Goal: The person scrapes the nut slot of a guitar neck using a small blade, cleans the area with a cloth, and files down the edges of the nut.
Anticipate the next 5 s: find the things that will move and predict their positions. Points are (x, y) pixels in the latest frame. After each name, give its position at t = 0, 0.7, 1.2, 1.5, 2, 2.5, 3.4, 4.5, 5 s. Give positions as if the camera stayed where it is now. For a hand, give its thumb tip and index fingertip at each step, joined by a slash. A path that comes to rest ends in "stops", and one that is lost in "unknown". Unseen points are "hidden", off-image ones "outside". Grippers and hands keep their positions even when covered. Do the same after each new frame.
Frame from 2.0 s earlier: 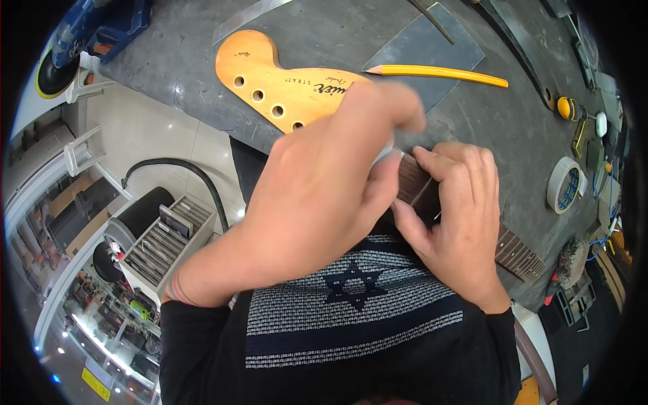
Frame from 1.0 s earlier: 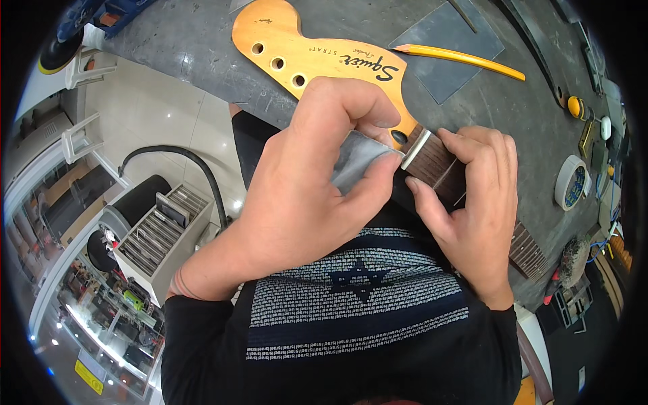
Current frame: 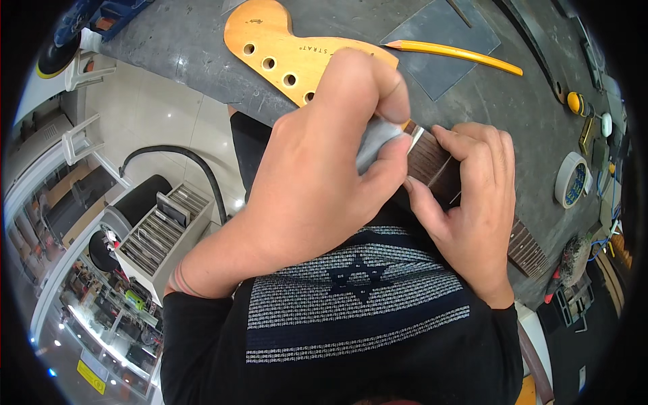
small grey abrasive cloth: (377, 141) (372, 149) (373, 144) (370, 151) (399, 136) (357, 182) outside stops
thin metal file with black and yellow handle: (455, 8) (455, 8) (455, 8) (455, 8) (455, 8) (455, 8) (455, 8) outside (416, 197)
left hand: (388, 146)/(383, 109) (390, 145)/(392, 101) (393, 140)/(397, 99) (393, 138)/(400, 97) (393, 140)/(400, 105) (357, 186)/(344, 155) outside outside (364, 216)/(362, 218)
right hand: (413, 182)/(438, 132) (411, 186)/(435, 134) (411, 186)/(436, 133) (410, 187)/(435, 133) (410, 188)/(437, 132) (419, 181)/(445, 129) (416, 207)/(403, 201) (430, 169)/(457, 129) (433, 192)/(426, 180)

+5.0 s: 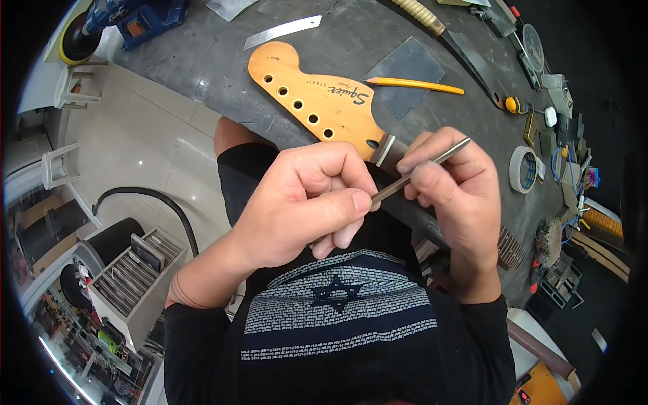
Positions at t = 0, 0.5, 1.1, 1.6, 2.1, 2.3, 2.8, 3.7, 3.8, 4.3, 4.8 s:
thin metal file with black and yellow handle: (397, 185) (321, 135) (378, 155) (377, 163) (367, 180) (378, 160) (377, 156) (379, 163) (372, 176) (379, 148) (369, 179)
left hand: (364, 195)/(361, 200) (299, 156)/(305, 153) (348, 188)/(364, 166) (348, 199)/(365, 179) (338, 212)/(358, 193) (347, 198)/(367, 178) (349, 189)/(363, 179) (345, 201)/(367, 177) (342, 207)/(363, 184) (350, 184)/(363, 173) (342, 205)/(360, 187)
right hand: (410, 167)/(404, 163) (394, 177)/(414, 132) (401, 192)/(395, 158) (407, 187)/(389, 161) (408, 185)/(389, 160) (409, 183)/(390, 159) (408, 185)/(390, 159) (406, 181)/(385, 157) (407, 181)/(384, 157) (409, 184)/(384, 156) (412, 183)/(385, 154)

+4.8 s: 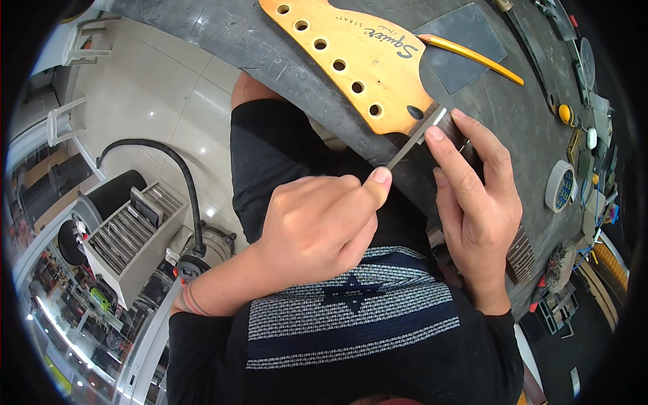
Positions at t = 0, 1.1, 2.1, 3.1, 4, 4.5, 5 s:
thin metal file with black and yellow handle: (399, 158) (417, 136) (410, 142) (421, 116) (417, 135) (383, 178) (419, 135)
left hand: (361, 186)/(389, 169) (373, 171)/(398, 158) (371, 174)/(393, 167) (382, 158)/(402, 145) (370, 181)/(401, 160) (349, 211)/(374, 194) (379, 182)/(408, 160)
right hand: (448, 173)/(427, 132) (445, 172)/(427, 129) (446, 176)/(427, 130) (443, 176)/(428, 133) (435, 183)/(425, 136) stops

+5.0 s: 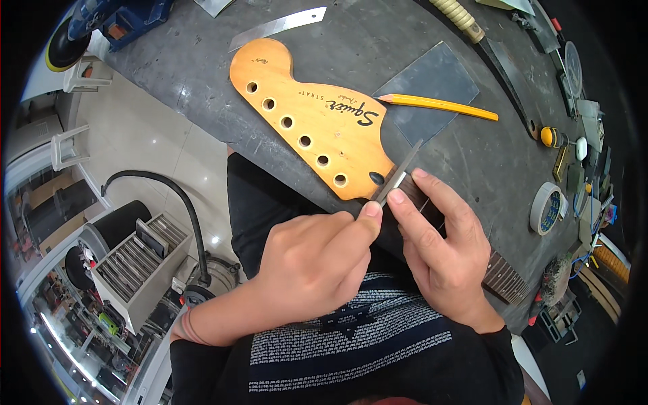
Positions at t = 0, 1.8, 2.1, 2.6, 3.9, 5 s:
thin metal file with black and yellow handle: (388, 188) (364, 217) (393, 179) (378, 201) (360, 220) (355, 228)
left hand: (353, 233)/(376, 215) (335, 244)/(349, 240) (352, 228)/(377, 210) (343, 236)/(368, 221) (327, 249)/(353, 233) (324, 254)/(338, 254)

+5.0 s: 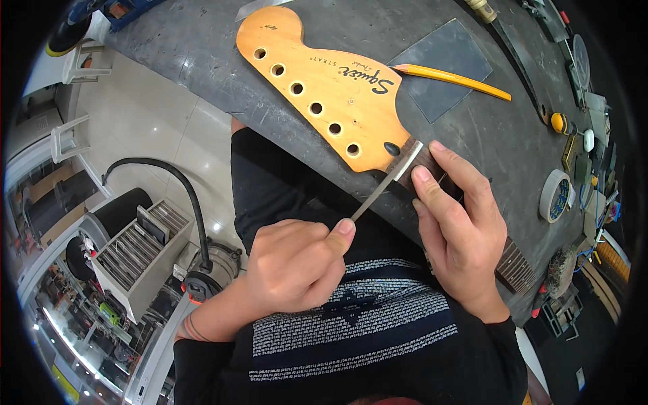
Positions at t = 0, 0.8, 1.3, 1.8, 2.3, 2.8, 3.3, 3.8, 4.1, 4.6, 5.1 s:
thin metal file with black and yellow handle: (366, 206) (364, 207) (363, 209) (344, 222) (361, 209) (386, 181) (366, 135) (386, 167) (426, 134) (462, 80) (335, 26)
left hand: (331, 234)/(347, 233) (330, 234)/(345, 233) (326, 235)/(344, 234) (319, 242)/(332, 243) (328, 232)/(345, 231) (348, 216)/(377, 204) (329, 163)/(345, 130) (340, 178)/(373, 153) (386, 156)/(407, 100) (325, 63)/(314, 73) (334, 108)/(321, 125)
right hand: (422, 200)/(414, 171) (421, 197)/(413, 170) (422, 197)/(414, 171) (422, 196)/(412, 170) (425, 202)/(408, 166) (423, 204)/(409, 164) (418, 208)/(408, 167) (380, 223)/(380, 195) (412, 159)/(394, 158) (461, 88)/(447, 102) (326, 56)/(332, 77)

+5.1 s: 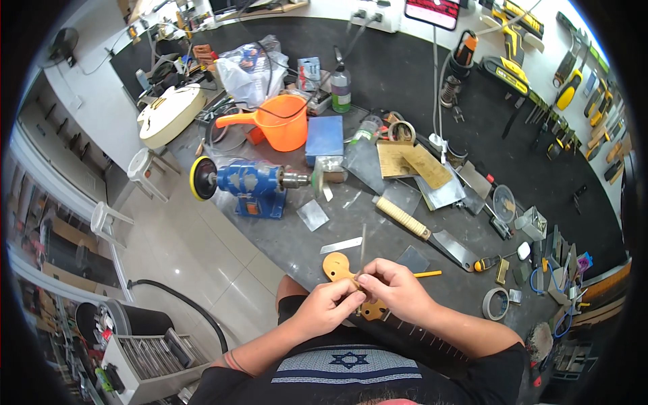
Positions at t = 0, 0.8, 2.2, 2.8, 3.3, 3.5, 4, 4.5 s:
thin metal file with black and yellow handle: (361, 265) (337, 253) (436, 213) (439, 264) (252, 263) (219, 271) (223, 294) (231, 286)
wooden-handled wire brush: hidden hidden hidden (394, 138) (221, 243) (210, 316) (193, 280) (199, 286)
left hand: (360, 295)/(354, 302) (344, 266)/(342, 274) (384, 181)/(386, 178) (375, 144)/(371, 134) (223, 274)/(216, 254) (214, 333)/(207, 321) (203, 308)/(192, 292) (212, 310)/(200, 296)
right hand: (359, 278)/(360, 284) (349, 169)/(345, 149) (433, 217)/(419, 226) (440, 276)/(423, 276) (264, 276)/(262, 281) (224, 282)/(227, 285) (228, 298)/(231, 303) (237, 292)/(239, 299)

